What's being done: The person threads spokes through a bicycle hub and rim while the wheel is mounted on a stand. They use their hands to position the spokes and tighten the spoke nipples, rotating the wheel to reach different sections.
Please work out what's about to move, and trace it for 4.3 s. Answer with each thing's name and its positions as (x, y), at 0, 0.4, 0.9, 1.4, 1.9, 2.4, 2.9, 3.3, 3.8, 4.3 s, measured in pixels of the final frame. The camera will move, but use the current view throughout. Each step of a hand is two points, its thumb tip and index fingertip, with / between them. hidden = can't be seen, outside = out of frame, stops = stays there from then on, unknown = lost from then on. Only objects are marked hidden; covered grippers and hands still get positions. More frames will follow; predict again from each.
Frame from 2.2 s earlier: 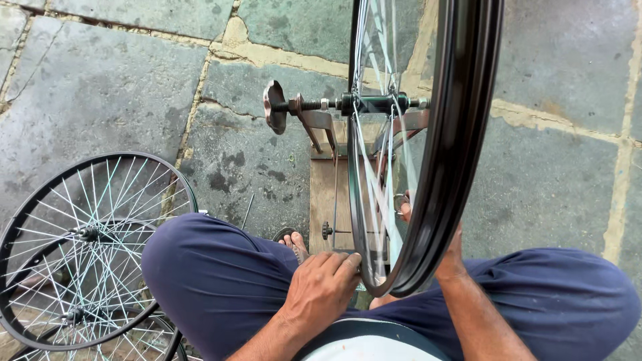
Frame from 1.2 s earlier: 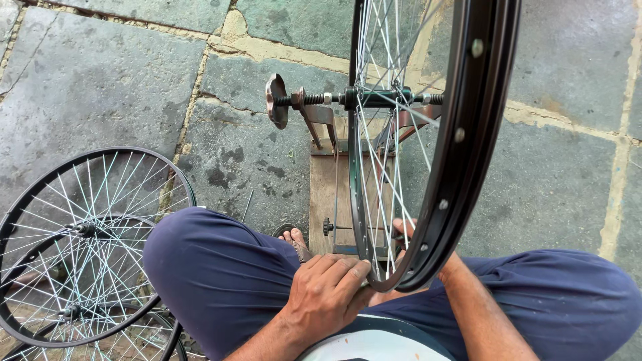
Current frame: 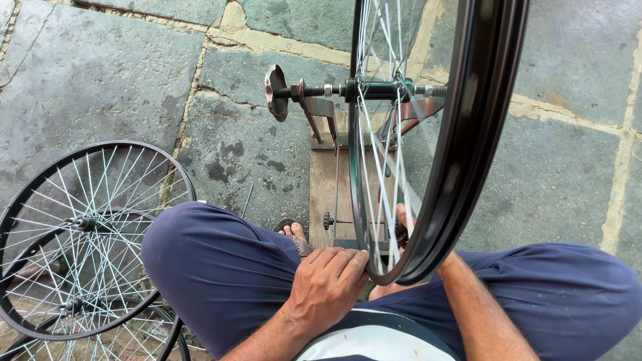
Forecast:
black bicycle wheel with silver spokes: (391, 91) (389, 92) (389, 93) (370, 94) (384, 72) (384, 67) (384, 67) (381, 67) (373, 73) (378, 72)
small round metal spoke wrench: hidden hidden hidden (409, 195) (387, 210) (387, 212) (384, 214) (381, 215) (381, 232) (384, 224)
left hand: (365, 278)/(365, 252) (374, 281)/(367, 254) (391, 299)/(375, 272) (344, 201)/(338, 188) (377, 198)/(367, 170) (380, 196)/(367, 167) (381, 195)/(367, 165) (377, 187)/(368, 165) (369, 187)/(373, 184) (367, 189)/(368, 178)
right hand: (403, 210)/(395, 221) (405, 205)/(404, 231) (403, 204)/(402, 223) (411, 200)/(409, 193) (394, 213)/(390, 196) (387, 213)/(385, 200) (383, 214)/(383, 196) (380, 213)/(374, 203) (391, 220)/(380, 205) (389, 232)/(381, 215)

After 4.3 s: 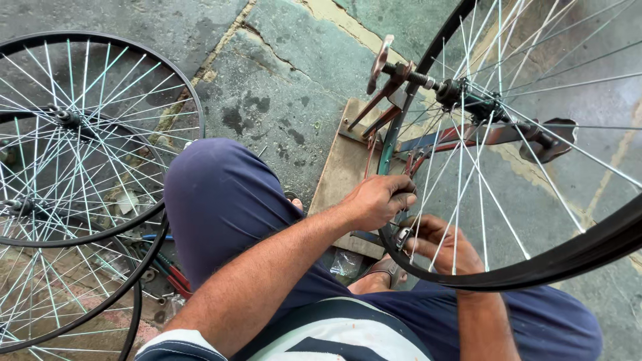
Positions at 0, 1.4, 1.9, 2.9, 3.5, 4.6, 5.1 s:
black bicycle wheel with silver spokes: (475, 103) (469, 104) (470, 104) (466, 120) (487, 135) (486, 122) (486, 114)
small round metal spoke wrench: (403, 237) (404, 234) (406, 219) (393, 225) hidden (417, 229) (404, 228)
left hand: (413, 199)/(411, 190) (402, 243)/(393, 218) (400, 199)/(400, 190) (399, 228)/(392, 207) (405, 285)/(418, 266) (406, 281)/(413, 261) (419, 210)/(413, 180)
right hand: (408, 245)/(402, 228) (412, 235)/(406, 223) (411, 226)/(415, 210) (397, 235)/(391, 219) (420, 224)/(425, 217) (423, 230)/(420, 220) (407, 234)/(407, 218)

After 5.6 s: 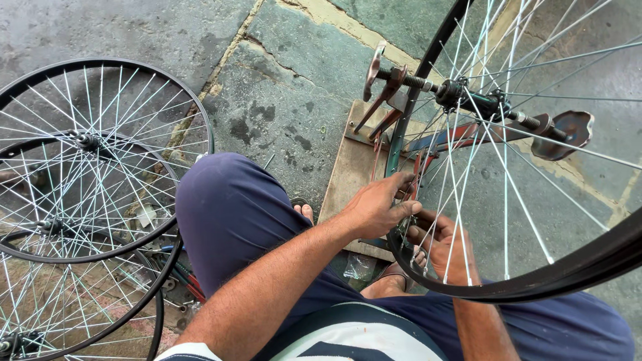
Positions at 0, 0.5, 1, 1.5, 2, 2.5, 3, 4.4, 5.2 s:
small round metal spoke wrench: (408, 225) (411, 222) (410, 227) (406, 226) (420, 250) (408, 230) (413, 220) (411, 224) (406, 226)
left hand: (419, 206)/(411, 178) (417, 206)/(410, 177) (419, 208)/(412, 181) (419, 208)/(410, 178) (436, 217)/(423, 193) (427, 211)/(413, 181) (425, 206)/(409, 163) (411, 204)/(410, 189) (409, 210)/(409, 197)
right hand: (412, 231)/(413, 212) (413, 225)/(418, 209) (414, 224)/(413, 214) (401, 225)/(401, 210) (440, 246)/(426, 220) (402, 231)/(411, 216) (412, 223)/(409, 209) (412, 225)/(412, 213) (410, 235)/(409, 218)

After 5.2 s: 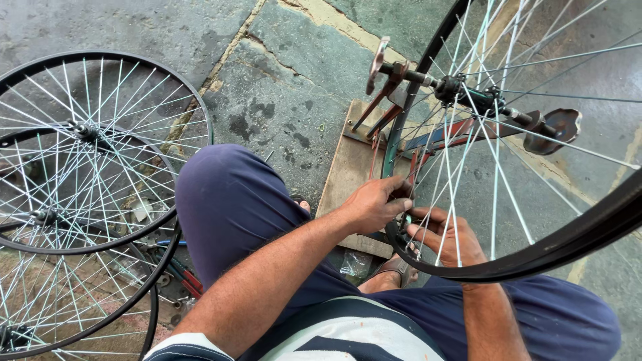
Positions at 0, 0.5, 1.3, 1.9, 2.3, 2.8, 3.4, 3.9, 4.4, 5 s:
black bicycle wheel with silver spokes: (473, 97) (468, 109) (476, 125) (461, 128) (462, 128) (491, 132) (448, 127) (448, 127) (448, 127) (461, 128)
small round metal spoke wrench: (406, 223) (412, 233) hidden hidden hidden hidden (425, 215) (424, 215) (420, 216) (417, 215)
small black gauge knob: hidden hidden (367, 222) (367, 222) (367, 222) hidden hidden (342, 219) (342, 222) (360, 222)
left hand: (409, 206)/(409, 194) (407, 240)/(401, 222) (423, 296)/(435, 273) (389, 285)/(399, 261) (391, 287)/(398, 265) (551, 182)/(544, 126) (381, 208)/(369, 201) (349, 222)/(343, 208) (342, 214)/(334, 209) (377, 285)/(381, 262)
right hand: (410, 231)/(409, 215) (422, 231)/(418, 222) (422, 219)/(421, 214) (422, 218)/(421, 214) (421, 221)/(422, 215) (423, 218)/(422, 212) (429, 216)/(429, 211) (432, 216)/(435, 207) (422, 216)/(425, 208) (417, 216)/(420, 210)

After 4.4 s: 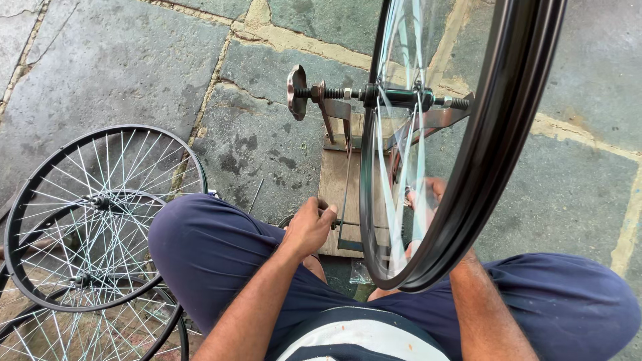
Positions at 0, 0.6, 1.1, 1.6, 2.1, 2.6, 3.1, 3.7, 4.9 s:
black bicycle wheel with silver spokes: (407, 98) (403, 101) (405, 99) (405, 98) (408, 95) (406, 93) (424, 67) (426, 63) (418, 88)
small round metal spoke wrench: (409, 196) (406, 195) (403, 195) (401, 198) (403, 198) (394, 204) (390, 207) (396, 225) hidden
left hand: (332, 213)/(327, 208) (364, 278)/(361, 255) (368, 280)/(366, 256) (383, 295)/(370, 270) (364, 272)/(365, 251) (374, 288)/(363, 256) (373, 184)/(370, 172) (385, 211)/(387, 193) (395, 231)/(382, 219)
right hand: (410, 195)/(414, 185) (405, 196)/(409, 189) (405, 198)/(409, 191) (404, 198)/(406, 191) (406, 195)/(409, 189) (396, 206)/(395, 193) (393, 207)/(391, 193) (391, 219)/(391, 202) (388, 248)/(388, 225)

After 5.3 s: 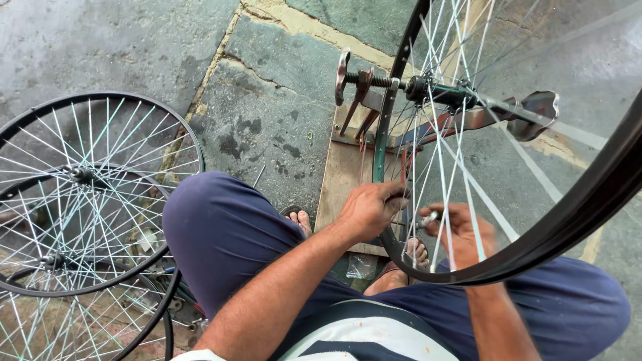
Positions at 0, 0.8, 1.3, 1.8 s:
small round metal spoke wrench: (428, 219) (407, 235) (406, 243) (400, 234)
left hand: (404, 203)/(403, 194) (404, 234)/(397, 220) (405, 244)/(418, 239) (412, 217)/(400, 215)
right hand: (429, 224)/(432, 208) (411, 248)/(412, 239) (420, 278)/(420, 265) (400, 243)/(398, 226)

